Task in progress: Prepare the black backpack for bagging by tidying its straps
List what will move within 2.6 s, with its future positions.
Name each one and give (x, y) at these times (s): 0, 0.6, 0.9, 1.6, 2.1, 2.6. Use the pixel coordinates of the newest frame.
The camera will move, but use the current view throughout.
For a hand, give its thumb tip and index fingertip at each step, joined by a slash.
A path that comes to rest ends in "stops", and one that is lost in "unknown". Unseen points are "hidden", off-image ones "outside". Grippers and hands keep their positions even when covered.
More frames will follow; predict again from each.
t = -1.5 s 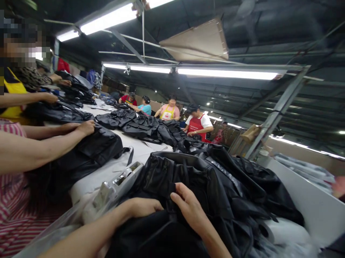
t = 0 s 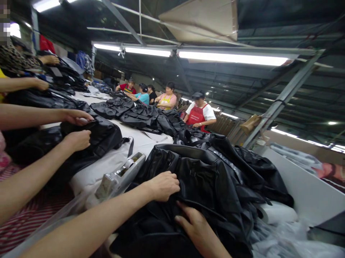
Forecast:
left hand: (172, 193)/(173, 195) (165, 199)/(180, 195) (165, 199)/(179, 196) (164, 195)/(177, 195) (162, 193)/(175, 193) (163, 192)/(175, 185)
right hand: (177, 218)/(173, 204) (179, 217)/(175, 206) (180, 213)/(179, 209) (179, 213)/(183, 211) (176, 206)/(175, 206) (175, 194)/(173, 194)

